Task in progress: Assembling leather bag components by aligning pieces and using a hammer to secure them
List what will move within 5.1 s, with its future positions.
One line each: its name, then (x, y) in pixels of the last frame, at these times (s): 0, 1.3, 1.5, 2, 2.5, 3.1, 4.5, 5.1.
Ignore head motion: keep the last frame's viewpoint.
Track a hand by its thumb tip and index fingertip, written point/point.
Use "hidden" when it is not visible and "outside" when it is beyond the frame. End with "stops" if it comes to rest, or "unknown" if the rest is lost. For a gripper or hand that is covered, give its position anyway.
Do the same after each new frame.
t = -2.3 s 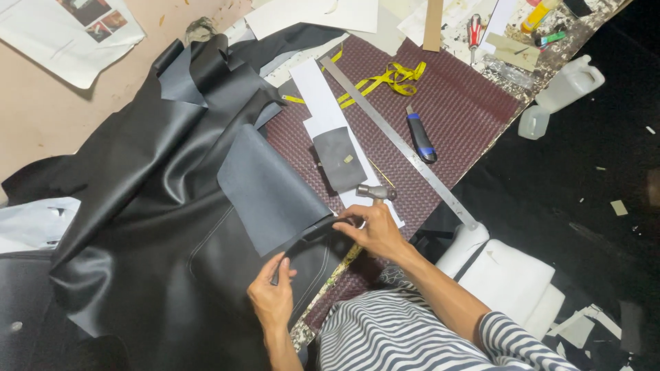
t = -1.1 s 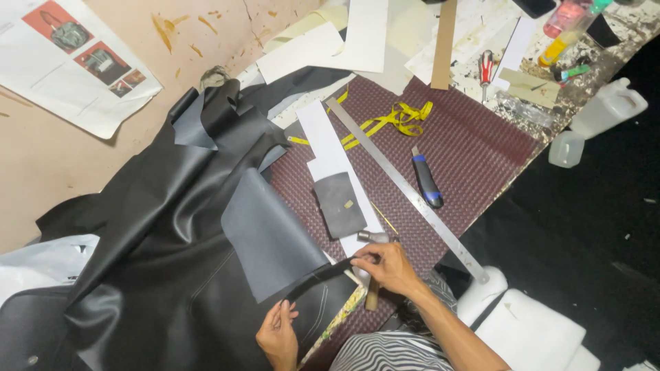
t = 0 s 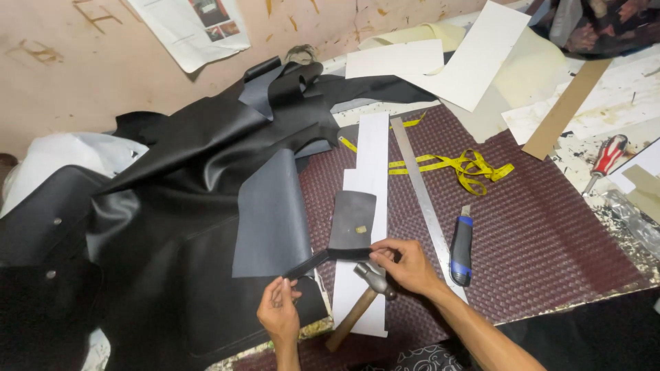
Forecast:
black leather strap: (328, 257) (327, 278) (327, 278) (330, 283) (334, 316) (319, 336) (328, 350) (353, 343)
left hand: (285, 283)/(285, 278) (282, 294)/(281, 288) (282, 293)/(282, 288) (282, 296)/(283, 291) (336, 333)/(335, 316) (350, 333)/(338, 328) (346, 343)/(326, 330) (344, 346)/(339, 334)
right hand: (372, 257)/(370, 251) (375, 279)/(372, 271) (378, 279)/(376, 269) (379, 283)/(374, 269) (368, 321)/(367, 309) (363, 343)/(365, 337) (360, 338)/(361, 326) (359, 338)/(366, 321)

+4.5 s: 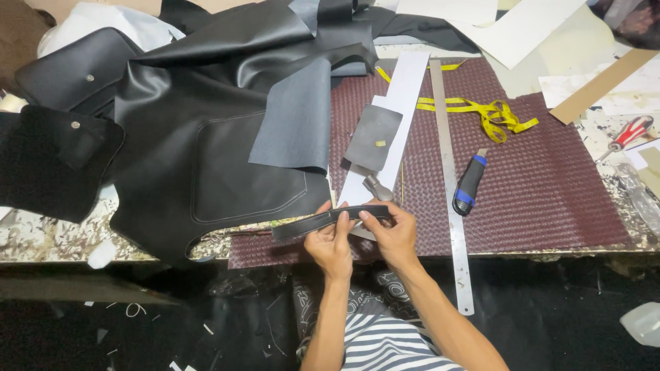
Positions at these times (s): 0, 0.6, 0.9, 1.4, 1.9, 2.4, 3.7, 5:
black leather strap: (330, 217) (358, 214) (368, 211) (392, 205) (405, 203) (408, 190) (451, 174) (506, 171)
left hand: (349, 213)/(332, 202) (347, 213)/(343, 205) (341, 212)/(340, 202) (350, 212)/(346, 199) (352, 215)/(350, 204) (350, 216)/(346, 204) (326, 227)/(326, 219) (324, 228)/(326, 225)
right hand: (363, 211)/(365, 205) (362, 209)/(371, 200) (365, 207)/(372, 198) (366, 208)/(373, 196) (368, 209)/(374, 201) (379, 200)/(384, 190) (458, 178)/(465, 159) (313, 179)/(307, 164)

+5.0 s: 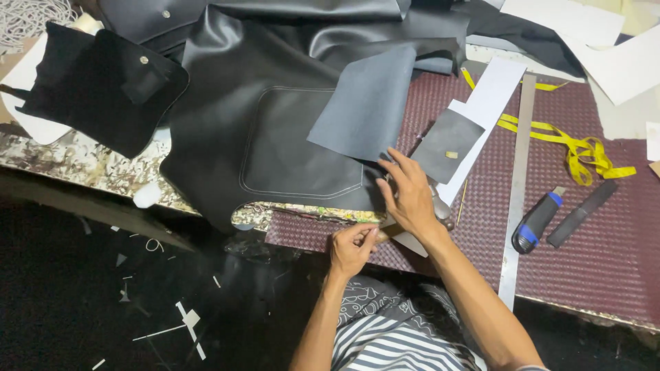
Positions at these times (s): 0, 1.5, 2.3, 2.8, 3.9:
large black leather sheet: (294, 88) (294, 88) (289, 90) (297, 84) (331, 89)
left hand: (377, 231)/(380, 229) (372, 233)/(374, 229) (232, 185)/(242, 192) (268, 159)/(261, 156) (317, 170)/(319, 158)
right hand: (381, 180)/(379, 163) (460, 204)/(463, 190) (455, 203)/(469, 190) (455, 202)/(471, 190) (474, 193)/(469, 187)

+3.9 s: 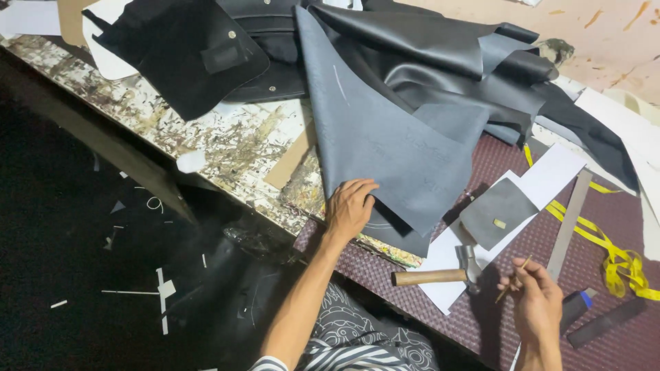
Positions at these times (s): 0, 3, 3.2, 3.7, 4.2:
large black leather sheet: (407, 124) (531, 78) stops
black leather flap bag: (266, 36) outside (403, 52) (366, 142) (374, 140)
grey leather-topped block: (497, 213) (497, 213) (497, 213) (502, 212) outside
left hand: (371, 196)/(377, 186) outside (417, 77)/(416, 64) (393, 224)/(389, 228) (406, 216)/(404, 207)
right hand: (518, 270)/(514, 262) (461, 275)/(443, 279) (454, 283)/(445, 285) (508, 220)/(512, 224) outside

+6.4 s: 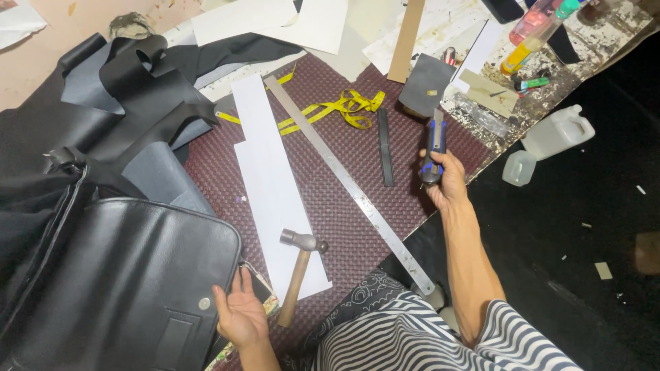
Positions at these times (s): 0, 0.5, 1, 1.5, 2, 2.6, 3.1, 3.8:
black leather flap bag: (103, 273) (104, 267) (106, 272) (105, 271) (111, 272) (88, 286) (89, 291) (88, 277)
blue and black utility knife: (434, 149) (448, 147) (451, 140) (483, 110) (481, 106) (481, 106) hidden hidden
thin wooden stick: hidden (432, 187) (434, 181) (441, 145) (448, 113) (445, 129) stops
left hand: (213, 289)/(221, 270) (212, 288)/(221, 270) (213, 289)/(223, 270) (213, 290)/(221, 269) (212, 291)/(217, 270) (213, 288)/(222, 269) (218, 290)/(217, 274) (167, 352)/(161, 343)
right hand: (431, 154)/(430, 148) (451, 152)/(452, 150) (449, 163)/(450, 139) (480, 119)/(486, 119) (455, 117)/(448, 114) (380, 186)/(373, 180) (231, 259)/(236, 242) (247, 217)/(250, 204)

